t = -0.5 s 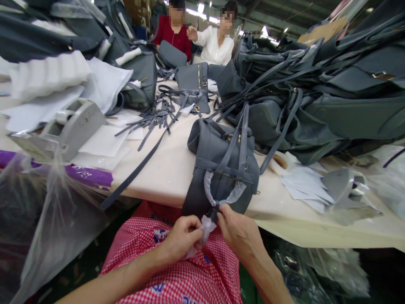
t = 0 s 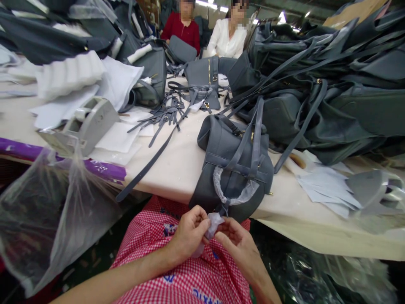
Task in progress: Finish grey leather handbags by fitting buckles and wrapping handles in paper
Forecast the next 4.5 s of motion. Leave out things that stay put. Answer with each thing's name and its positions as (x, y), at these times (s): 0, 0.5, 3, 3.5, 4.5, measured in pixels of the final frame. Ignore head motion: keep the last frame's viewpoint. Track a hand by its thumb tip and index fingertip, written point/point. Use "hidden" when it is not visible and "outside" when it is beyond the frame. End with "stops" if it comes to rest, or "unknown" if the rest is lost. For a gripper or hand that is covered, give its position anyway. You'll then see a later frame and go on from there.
white wrapping paper: (211, 226) (211, 225) (213, 214) (217, 220) (212, 223)
left hand: (212, 220)/(206, 223) (210, 221)/(213, 227) (222, 214)/(217, 219) (212, 221)/(216, 228) (211, 222)/(215, 223)
right hand: (217, 227)/(215, 226) (219, 217)/(216, 223) (352, 214)/(348, 222) (216, 220)/(217, 232) (214, 222)/(211, 224)

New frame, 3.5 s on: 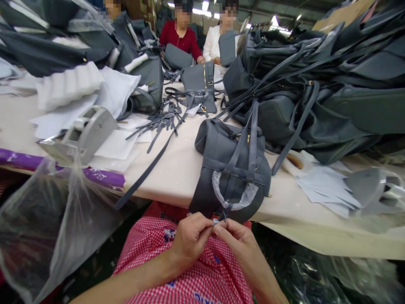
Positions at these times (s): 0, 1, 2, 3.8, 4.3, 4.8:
grey leather backpack with hanging tag: (232, 169) (232, 169) (232, 169) (226, 162) (234, 150) (183, 50)
white wrapping paper: (216, 225) (211, 228) (204, 240) hidden hidden (179, 151)
left hand: (211, 226)/(215, 232) (210, 227)/(214, 228) (212, 228)/(199, 224) unknown
right hand: (214, 225)/(216, 236) (213, 226)/(210, 229) (216, 229)/(216, 213) (259, 162)/(264, 155) (264, 143)/(276, 110) (267, 17)/(245, 35)

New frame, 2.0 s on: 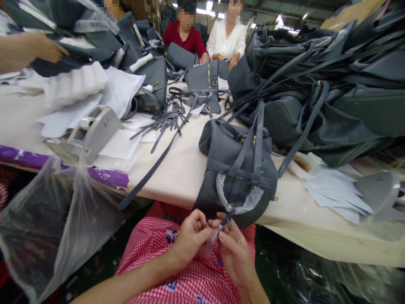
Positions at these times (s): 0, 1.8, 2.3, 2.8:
grey leather backpack with hanging tag: (239, 171) (231, 162) (240, 151) (190, 47)
white wrapping paper: (209, 242) hidden hidden (185, 152)
right hand: (222, 232)/(221, 215) (266, 164)/(271, 156) (274, 144)/(286, 110) (283, 11)/(257, 32)

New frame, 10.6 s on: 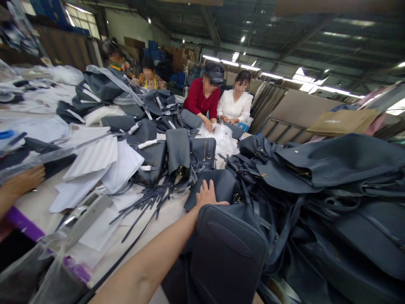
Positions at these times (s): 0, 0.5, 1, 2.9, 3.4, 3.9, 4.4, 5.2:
grey leather backpack with gold buckle: (214, 189) (184, 183) (139, 234) (140, 241) (133, 255) (130, 255) (101, 302) (129, 244)
large grey leather handbag: hidden hidden (215, 224) (185, 285) stops
left hand: (226, 201)/(211, 182) (176, 176)/(175, 178) (125, 216)/(126, 224) unknown

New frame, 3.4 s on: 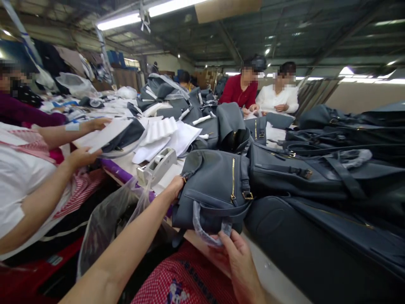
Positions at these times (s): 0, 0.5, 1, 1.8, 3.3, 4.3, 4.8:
grey leather backpack with gold buckle: (214, 190) (215, 183) (220, 183) (215, 170) (229, 173) (230, 177) (227, 174)
left hand: (192, 171)/(195, 177) (188, 171)/(193, 177) (180, 190)/(184, 164) (189, 185)/(194, 192) (227, 204)/(229, 199) (234, 216)/(210, 221) (237, 207)/(211, 191)
right hand: (218, 227)/(216, 231) (234, 202)/(236, 205) (253, 131)/(245, 125) (244, 129)/(240, 133) (244, 191)/(234, 191) (245, 198)/(236, 192) (237, 200)/(234, 192)

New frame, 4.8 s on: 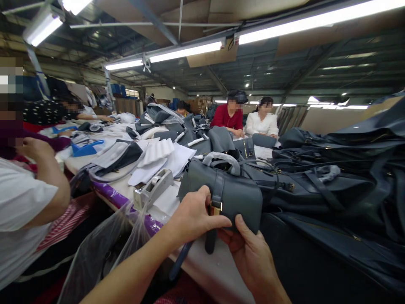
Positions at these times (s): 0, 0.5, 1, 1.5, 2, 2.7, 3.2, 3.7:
left hand: (232, 224)/(208, 209) (222, 216)/(208, 206) (219, 213)/(207, 213) (211, 209)/(210, 213) (213, 269)/(206, 274) (206, 200)/(209, 189) (214, 196)/(215, 196) (220, 210)/(217, 212)
right hand: (232, 216)/(229, 209) (229, 215)/(227, 208) (229, 214)/(226, 208) (229, 212)/(227, 206) (230, 199)/(231, 195) (249, 172)/(238, 173) unknown

